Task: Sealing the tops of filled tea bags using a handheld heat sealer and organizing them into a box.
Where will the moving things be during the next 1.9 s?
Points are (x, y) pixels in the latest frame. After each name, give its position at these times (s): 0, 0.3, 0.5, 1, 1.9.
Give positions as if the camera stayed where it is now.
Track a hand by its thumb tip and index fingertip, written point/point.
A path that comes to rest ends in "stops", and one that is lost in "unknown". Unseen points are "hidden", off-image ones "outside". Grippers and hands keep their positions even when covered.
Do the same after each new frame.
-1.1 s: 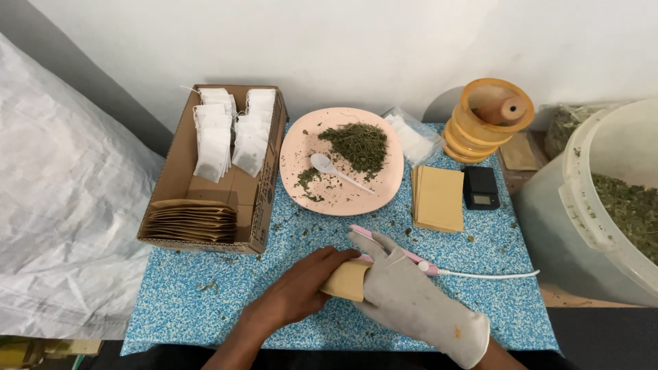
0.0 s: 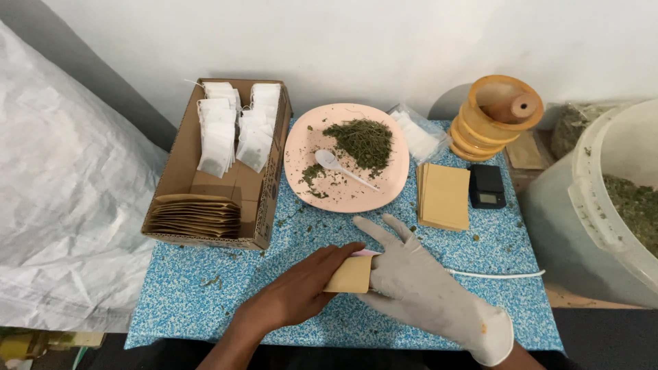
brown paper envelope: (350, 274) (343, 268) (343, 262) (344, 263) (345, 247)
left hand: (337, 291)/(361, 245) (351, 283)/(365, 243) (356, 275)/(364, 226) (360, 288)/(358, 219) (338, 247)/(347, 246)
right hand: (355, 288)/(359, 281) (359, 273)/(365, 272) (371, 261)/(360, 250) (358, 274)/(359, 253) (354, 263)/(354, 269)

